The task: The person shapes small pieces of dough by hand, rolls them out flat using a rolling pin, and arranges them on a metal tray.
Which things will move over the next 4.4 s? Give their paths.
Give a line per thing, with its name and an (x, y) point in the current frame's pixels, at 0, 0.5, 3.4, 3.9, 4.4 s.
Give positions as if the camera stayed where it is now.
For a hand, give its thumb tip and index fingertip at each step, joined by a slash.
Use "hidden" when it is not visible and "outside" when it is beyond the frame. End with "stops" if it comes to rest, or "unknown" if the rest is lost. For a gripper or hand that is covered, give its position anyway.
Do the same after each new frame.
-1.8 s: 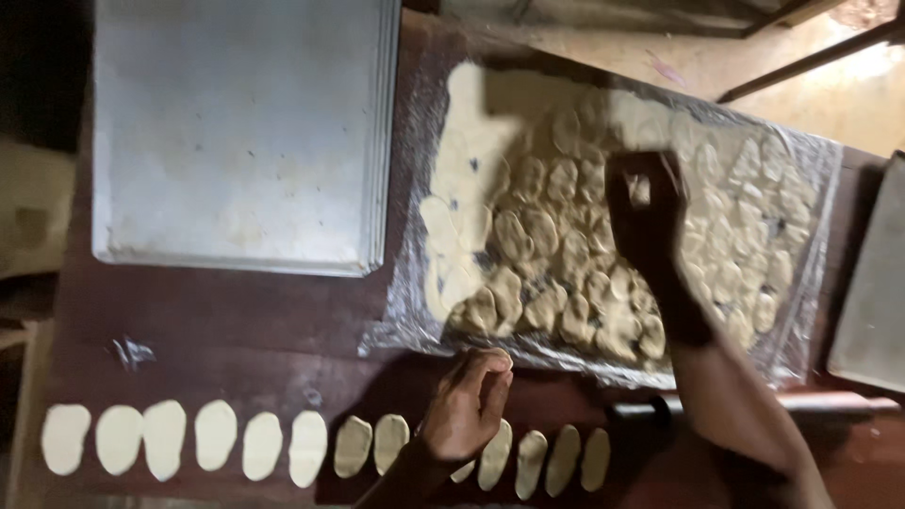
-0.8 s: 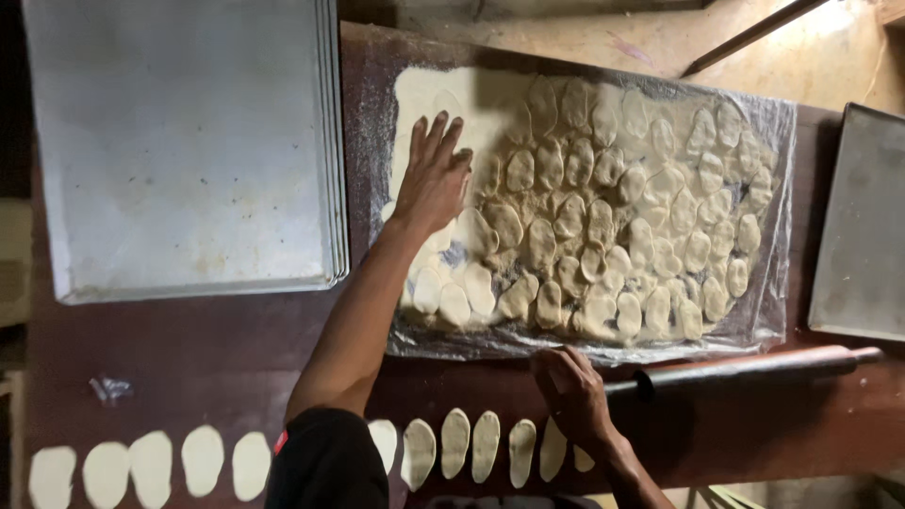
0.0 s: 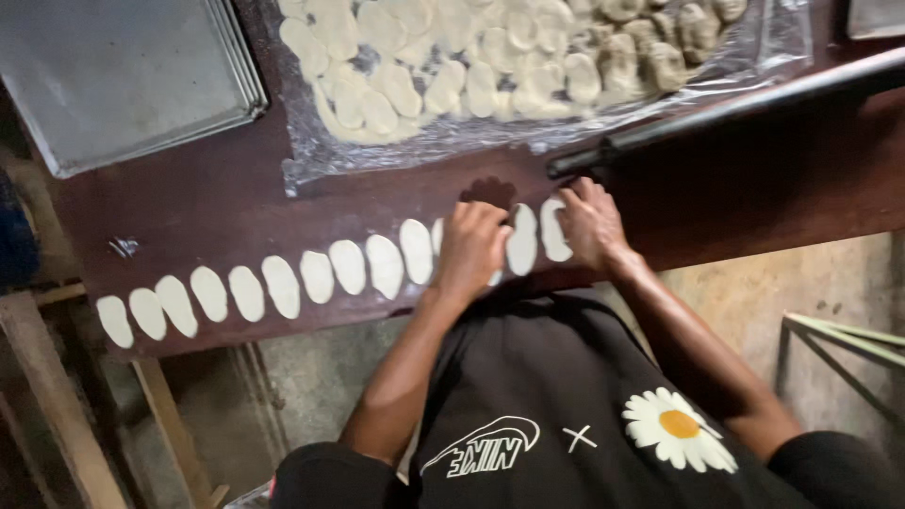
dark rolling pin: (756, 109) (756, 109) (756, 109) (756, 109) (709, 125)
left hand: (509, 232)/(507, 220) (454, 334)/(442, 322) unknown
right hand: (557, 218)/(557, 202) (544, 212)/(546, 202) outside (828, 157)/(821, 127) (725, 131)/(705, 87)

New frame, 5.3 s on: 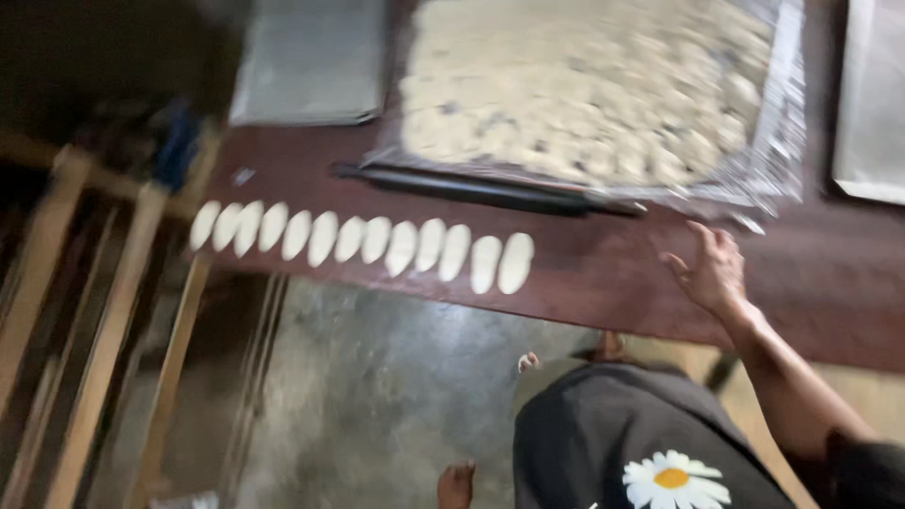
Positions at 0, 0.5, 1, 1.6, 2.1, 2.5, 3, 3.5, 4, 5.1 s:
metal baking tray: (877, 99) (877, 99) outside outside (895, 236) outside stops
crumb-coated dough piece: hidden hidden (658, 149) (658, 149) (658, 149) (658, 149) (658, 149) (668, 111) (659, 113) (666, 104)
left hand: (474, 456)/(472, 470) (472, 379)/(463, 372) (847, 224)/(845, 181) (829, 292)/(810, 244) (757, 306)/(751, 292) (737, 302)/(717, 293) (598, 299)/(586, 290) (582, 244)/(576, 238) (653, 123)/(634, 121) (655, 137)/(654, 139)
right hand: (665, 259)/(692, 223) (770, 291)/(796, 273) (882, 222)/outside (859, 309)/(901, 274) outside (851, 227)/(854, 224) (657, 173)/(659, 170) (682, 107)/(680, 111) (670, 112)/(672, 105) (673, 106)/(679, 101)

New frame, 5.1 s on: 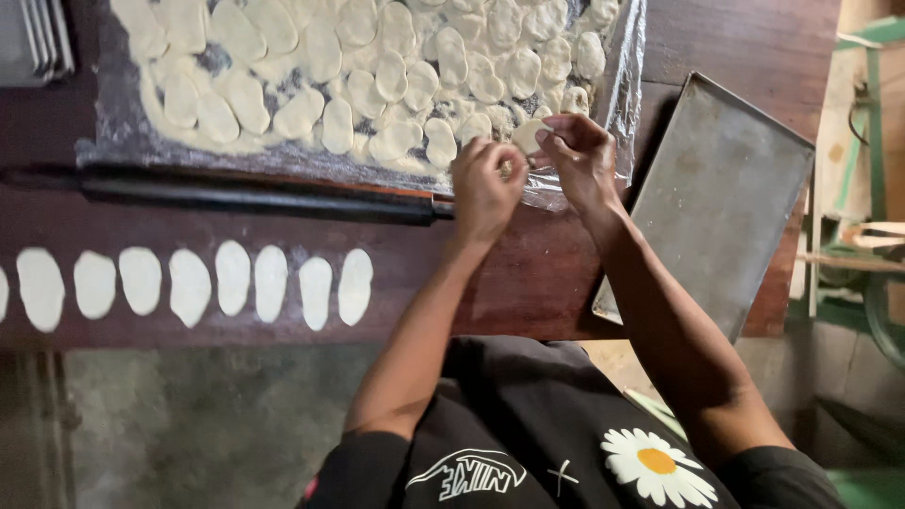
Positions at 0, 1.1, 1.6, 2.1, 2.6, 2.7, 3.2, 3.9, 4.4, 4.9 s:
crumb-coated dough piece: (529, 137) (528, 180) (606, 173) (699, 121) (698, 114) (700, 112) (698, 114) (720, 103) (703, 107) (703, 107)
left hand: (517, 164)/(515, 167) (511, 185)/(509, 192) (583, 162)/(575, 167) (694, 106)/(688, 106) (691, 100)/(684, 101) (693, 99)/(686, 101) (690, 101)/(682, 103) (707, 144)/(710, 107) (531, 286)/(518, 270) (389, 339)/(384, 325)
right hand: (537, 131)/(543, 120) (551, 176)/(549, 163) (636, 174)/(639, 170) (710, 131)/(716, 130) (710, 119)/(719, 121) (713, 117)/(720, 120) (712, 119)/(720, 123) (711, 152)/(730, 118) (544, 167)/(550, 169) (565, 118)/(571, 112)

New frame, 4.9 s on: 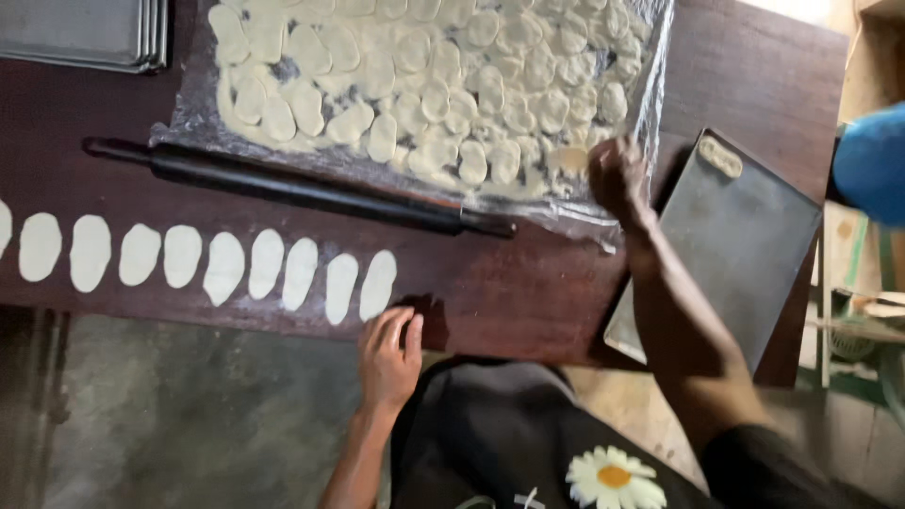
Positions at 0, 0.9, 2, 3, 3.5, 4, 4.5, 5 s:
crumb-coated dough piece: (571, 160) (576, 175) (695, 179) (693, 176) (705, 175) (719, 171) stops
crumb-coated dough piece: (505, 160) (505, 160) (505, 160) (505, 160) (505, 160) (505, 160) (505, 160) (575, 131)
left hand: (420, 326)/(415, 315) (526, 214)/(513, 193) (680, 167)/(678, 163) (679, 157)/(672, 162) (671, 174)/(666, 165) (486, 305)/(481, 300) (367, 344)/(366, 333) (390, 296)/(389, 285)
right hand: (596, 148)/(601, 143) (598, 154)/(598, 155) (699, 186)/(709, 183) (701, 188)/(705, 195) (696, 195)/(707, 185) (588, 202)/(589, 199) (508, 175)/(513, 184) (569, 137)/(560, 134)

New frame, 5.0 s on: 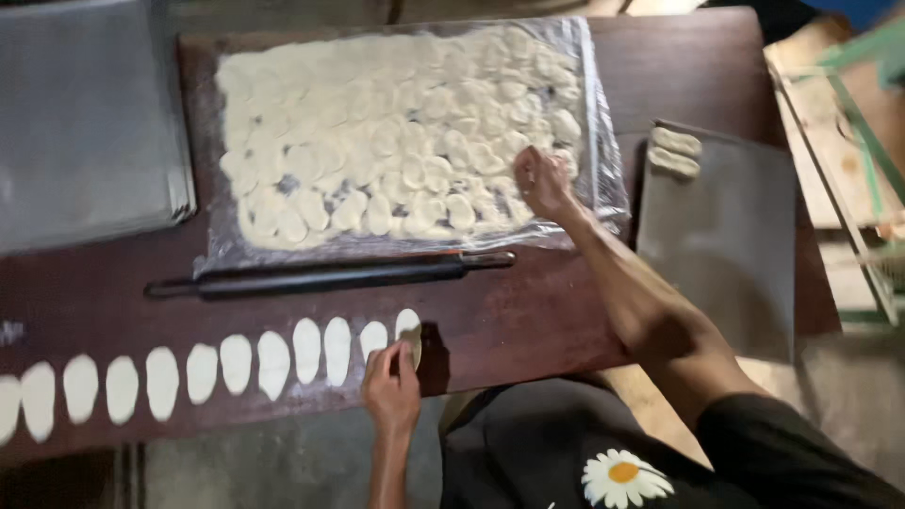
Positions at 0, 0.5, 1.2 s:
crumb-coated dough piece: (526, 173) (540, 205) (665, 200)
left hand: (409, 360)/(407, 351) (514, 227)/(518, 222) (639, 196)/(636, 197)
right hand: (525, 178)/(516, 179) (562, 186)/(562, 182) (678, 204)/(678, 203)

